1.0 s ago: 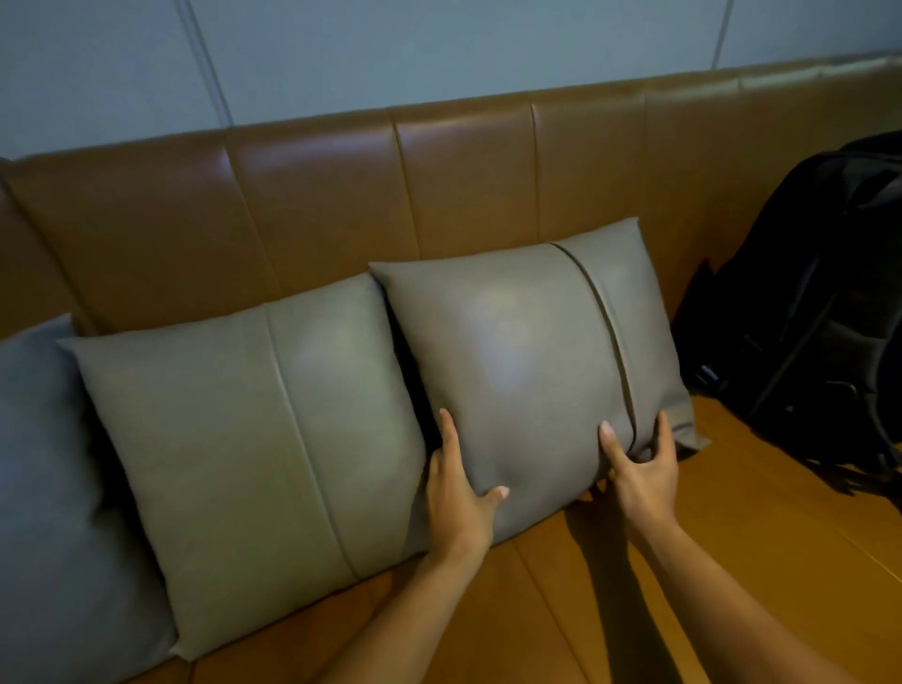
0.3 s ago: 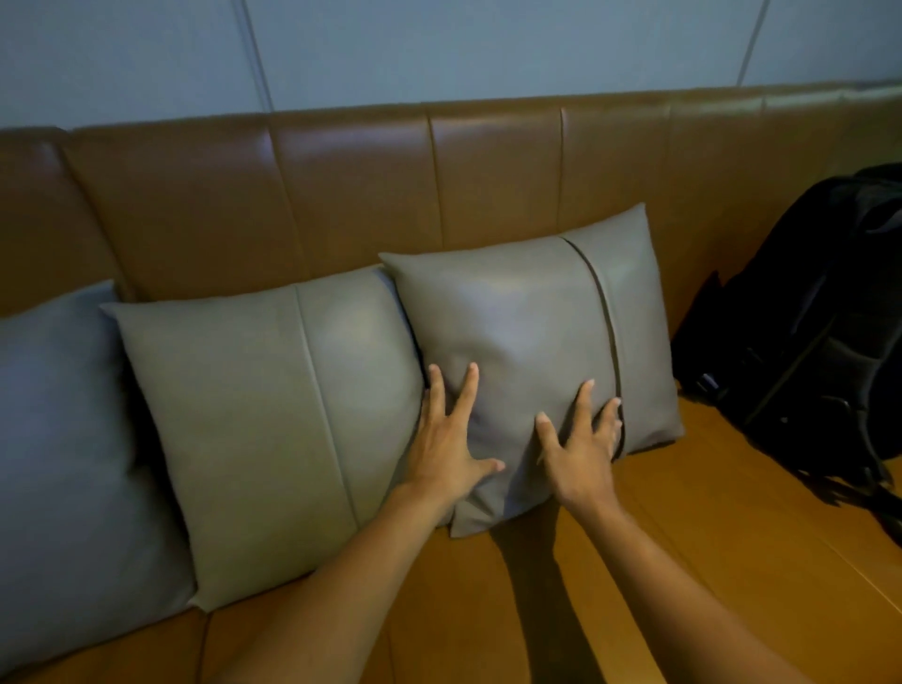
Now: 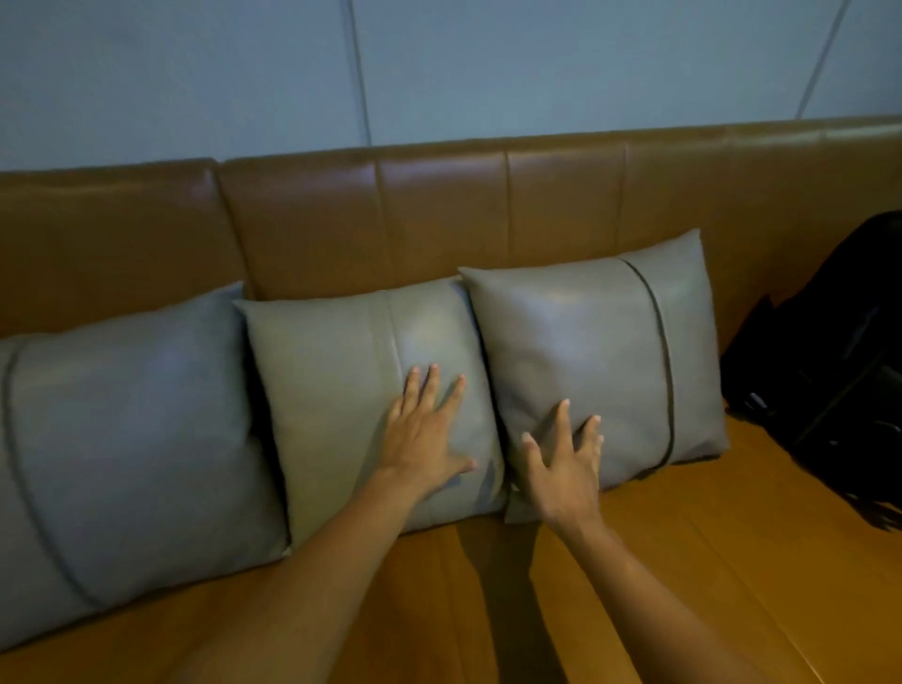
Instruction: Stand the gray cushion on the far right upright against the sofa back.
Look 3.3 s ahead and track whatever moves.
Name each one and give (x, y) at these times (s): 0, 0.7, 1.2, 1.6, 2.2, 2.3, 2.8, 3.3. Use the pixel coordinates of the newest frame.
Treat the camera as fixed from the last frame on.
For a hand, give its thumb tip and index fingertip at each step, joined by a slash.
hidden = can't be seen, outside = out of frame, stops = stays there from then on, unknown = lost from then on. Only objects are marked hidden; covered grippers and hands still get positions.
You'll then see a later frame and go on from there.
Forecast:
left hand: (481, 459)/(462, 369) (45, 594)/outside outside outside outside outside outside outside
right hand: (526, 434)/(569, 400) (180, 480)/(240, 409) (136, 481)/(209, 415) (132, 448)/(215, 387) (108, 442)/(131, 359) (86, 409)/(105, 335) (142, 350)/(185, 299) (141, 353)/(183, 303)

